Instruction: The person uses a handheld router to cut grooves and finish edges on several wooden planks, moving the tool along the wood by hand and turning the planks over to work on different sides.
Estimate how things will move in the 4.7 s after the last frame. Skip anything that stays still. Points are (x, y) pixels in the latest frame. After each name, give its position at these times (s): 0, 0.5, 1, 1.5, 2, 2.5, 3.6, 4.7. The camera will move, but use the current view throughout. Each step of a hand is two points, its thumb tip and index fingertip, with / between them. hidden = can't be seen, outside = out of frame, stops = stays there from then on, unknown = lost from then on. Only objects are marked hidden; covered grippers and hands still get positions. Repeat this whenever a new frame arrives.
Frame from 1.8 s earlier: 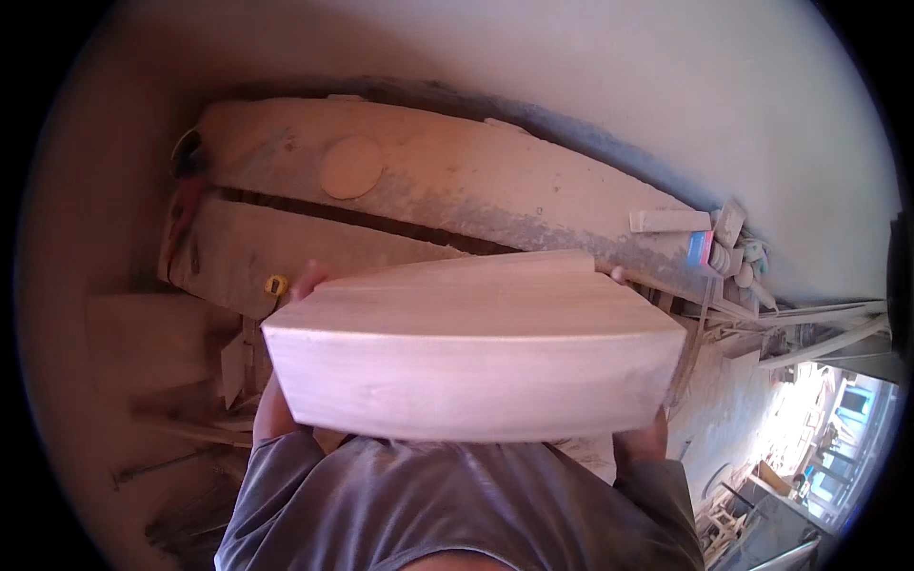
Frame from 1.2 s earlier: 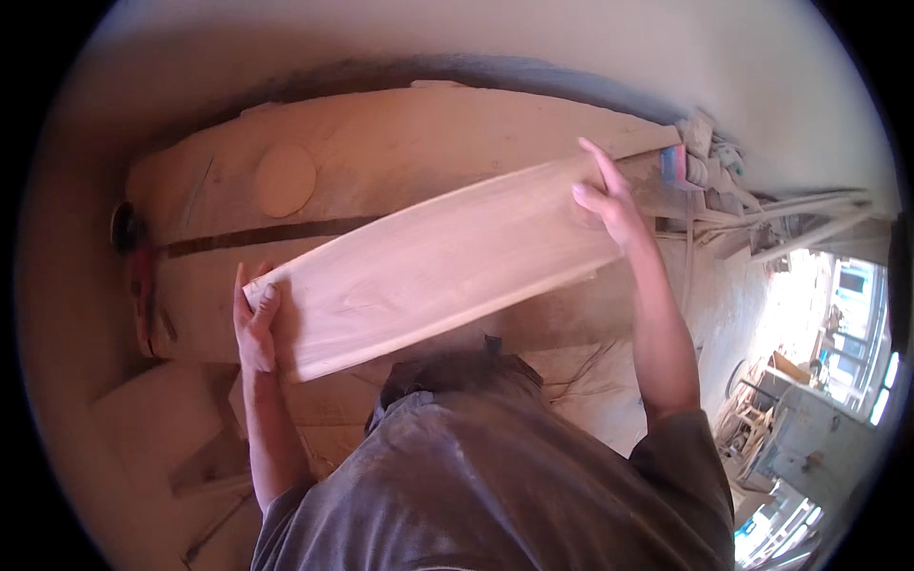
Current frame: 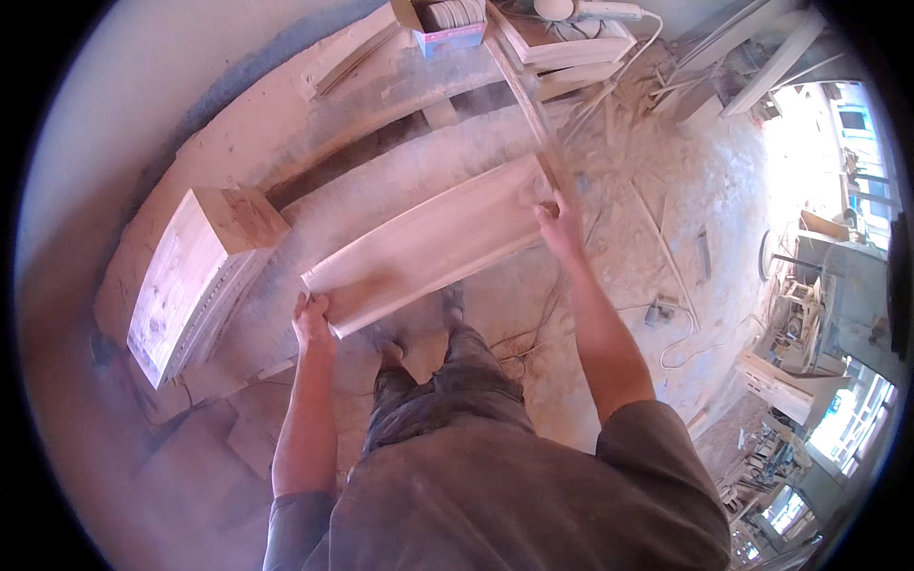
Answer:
long slotted wooden plank: (428, 244) (463, 229) (469, 220) (429, 237) (408, 197) (365, 184) (455, 159) (447, 135)
left hand: (321, 298)/(316, 287) (388, 295)/(352, 239) (382, 311)/(382, 242) (339, 335)/(348, 273) (347, 313)/(316, 250) (315, 295)/(297, 234) (377, 229)/(366, 171) (371, 192)/(380, 135)
right hand: (535, 212)/(555, 188) (517, 248)/(522, 243) (439, 346)/(437, 345) (372, 333)/(365, 315) (417, 380)/(417, 374) (395, 469)/(395, 465) (313, 445)/(315, 441) (303, 459)/(306, 457)

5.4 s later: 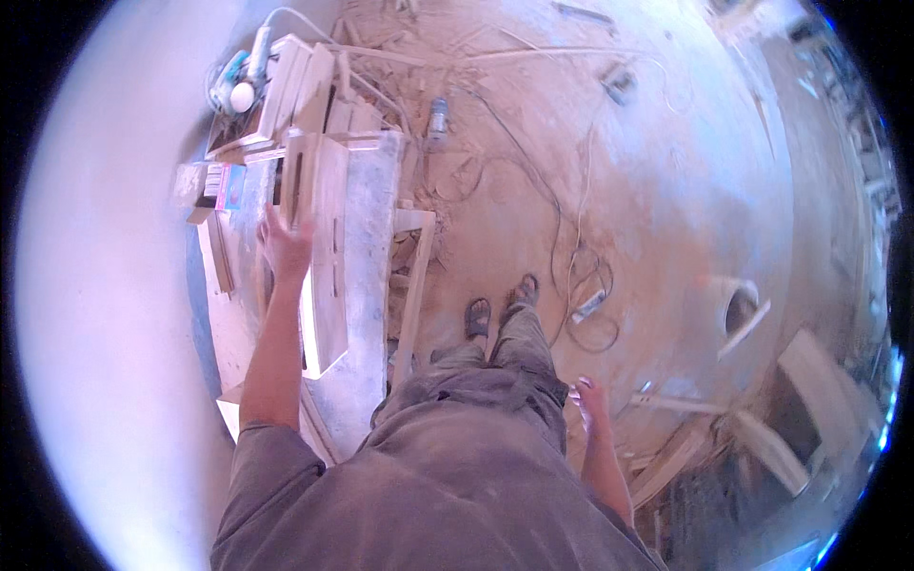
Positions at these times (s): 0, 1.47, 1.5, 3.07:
long slotted wooden plank: (314, 250) hidden hidden (337, 318)
blue and silver corded router: (438, 117) (444, 115) (442, 117) (277, 499)
left hand: (304, 221)/(268, 204) (388, 157)/(372, 148) (388, 157)/(372, 147) (263, 492)/(222, 473)
right hand: (574, 382)/(574, 374) (443, 133)/(454, 128) (444, 136)/(454, 132) (815, 319)/(817, 306)

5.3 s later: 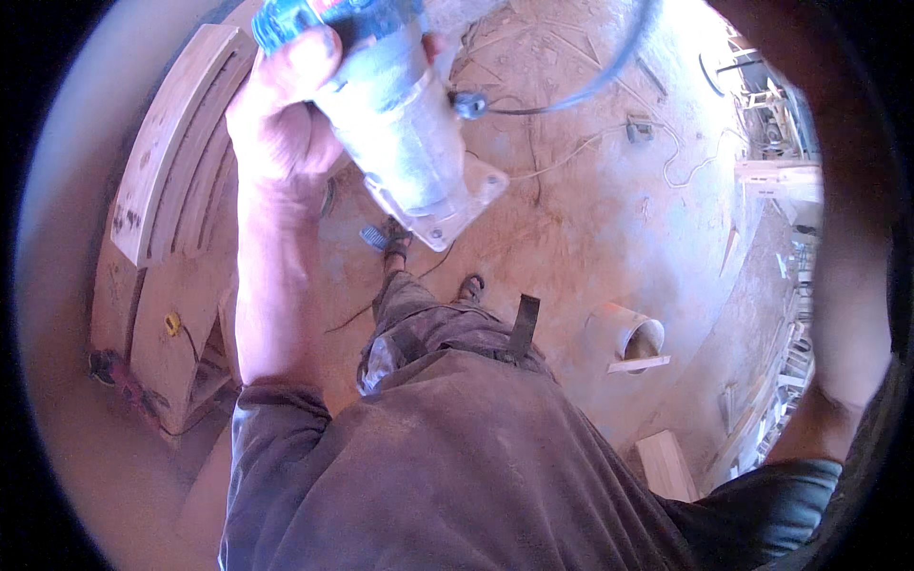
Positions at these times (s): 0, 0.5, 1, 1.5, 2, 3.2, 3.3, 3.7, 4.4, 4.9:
blue and silver corded router: (378, 100) (480, 505) (405, 519) (542, 392) (574, 299) (293, 251) (282, 265) (374, 215) (430, 175) (434, 165)
left hand: (307, 47)/outside outside/(394, 398) (396, 570)/(295, 485) (541, 434)/(463, 340) (600, 302)/(517, 210) (307, 224)/(286, 198) (300, 230)/(282, 210) (394, 199)/(374, 178) (440, 178)/(419, 154) (441, 167)/(417, 145)
right hand: (875, 182)/(854, 149) (447, 280)/(425, 271) (571, 189)/(571, 184) (721, 57)/(712, 48) (711, 111)/(705, 103) (655, 323)/(652, 320) (680, 337)/(678, 334) (666, 292)/(666, 295) (497, 210)/(499, 217) (498, 203)/(502, 210)

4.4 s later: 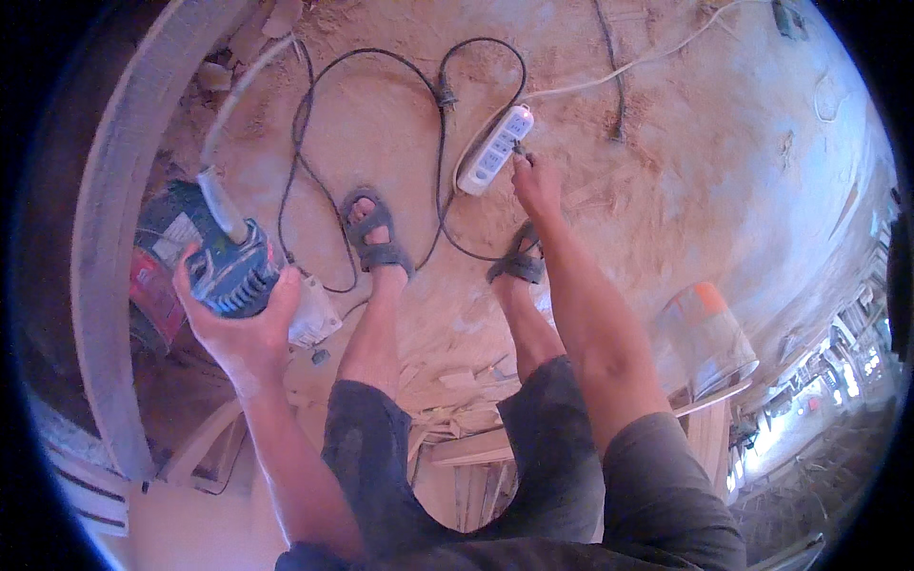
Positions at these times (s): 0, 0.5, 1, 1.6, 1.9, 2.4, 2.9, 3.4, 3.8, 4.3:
blue and silver corded router: (257, 285) (259, 235) (240, 222) (282, 201) (291, 221) (461, 437) hidden outside outside hidden
white power strip: (496, 150) (496, 150) (497, 151) (504, 159) (539, 129) (635, 65) stops
left hand: (290, 268)/(209, 232) (281, 229)/(199, 199) (252, 219)/(177, 190) (307, 210)/(221, 163) (333, 224)/(242, 173) (529, 513)/(412, 389) unknown
right hand: (519, 159)/(524, 166) (519, 143)/(530, 153) (516, 142)/(523, 151) (517, 136)/(524, 142) (574, 114)/(579, 122) (470, 470)/(528, 381) unknown

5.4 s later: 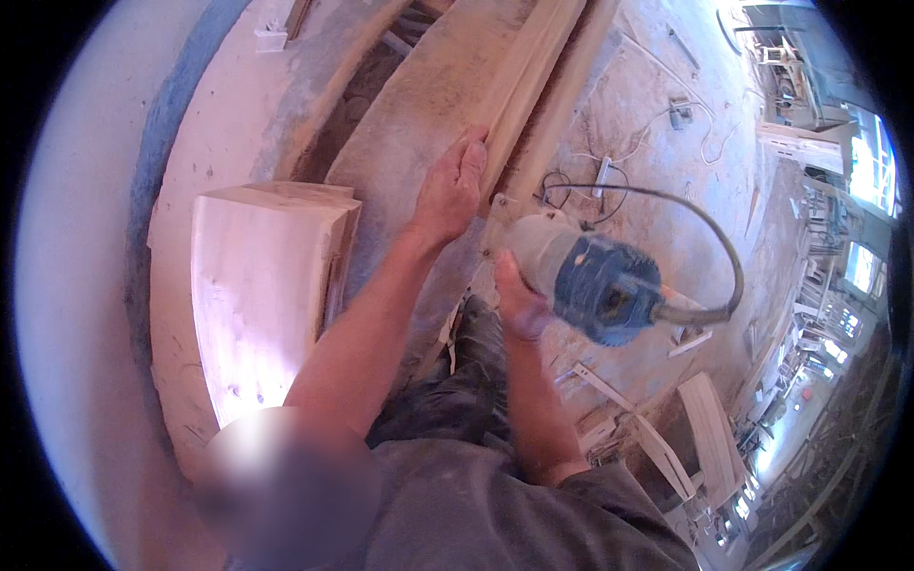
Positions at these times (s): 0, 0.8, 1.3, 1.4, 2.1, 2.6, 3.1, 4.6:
long slotted wooden plank: (543, 93) (538, 94) (542, 90) (542, 85) (538, 76) (535, 76) (534, 57) (546, 63)
blue and silver corded router: (578, 274) (606, 214) (645, 90) (653, 78) outside (692, 16) (613, 97) outside
left hand: (475, 144)/(478, 135) (475, 140)/(473, 130) (479, 148)/(476, 138) (478, 152)/(474, 141) (469, 176)/(459, 149) (464, 158)/(451, 148) (489, 118)/(472, 123) (477, 148)/(466, 139)
right hand: (505, 246)/(544, 226) (517, 200)/(560, 179) (584, 75)/(656, 84) (590, 62)/(662, 75) outside/(675, 1) outside/(688, 15) (550, 93)/(574, 76) (605, 4)/outside

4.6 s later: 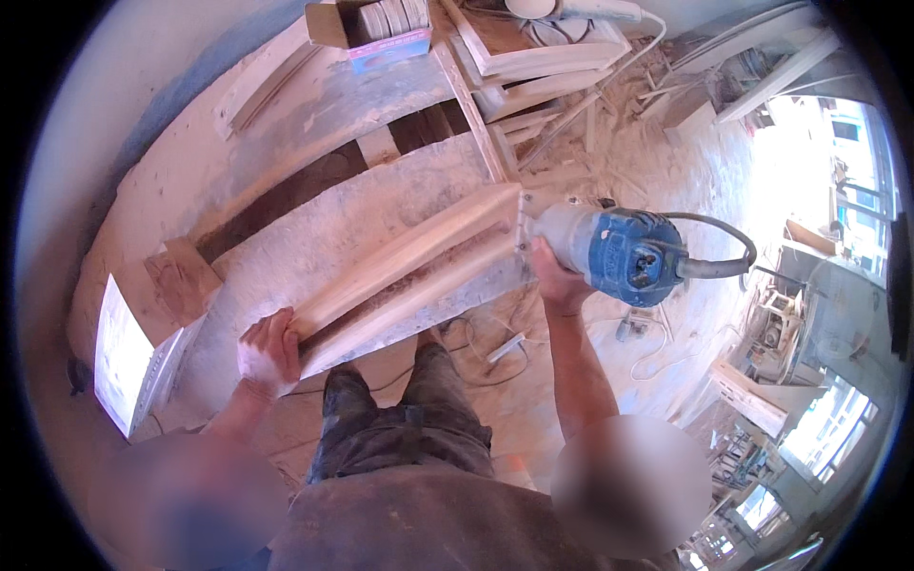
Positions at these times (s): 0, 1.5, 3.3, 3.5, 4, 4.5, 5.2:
long slotted wooden plank: (407, 278) (370, 306) (378, 299) (404, 305) (384, 296) (373, 276) (373, 274)
blue and silver corded router: (603, 247) (560, 170) (658, 272) (664, 278) (642, 306) (587, 274) (545, 275)
left hand: (287, 328)/(290, 314) (313, 380)/(280, 346) (355, 340)/(323, 293) (370, 359)/(351, 324) (309, 363)/(301, 303) (345, 263)/(323, 250) (343, 270)/(327, 253)
right hand: (528, 240)/(575, 215) (493, 200)/(522, 154) (597, 260)/(660, 239) (615, 265)/(667, 250) (599, 302)/(633, 287) (530, 278)/(576, 253) (492, 266)/(547, 225)

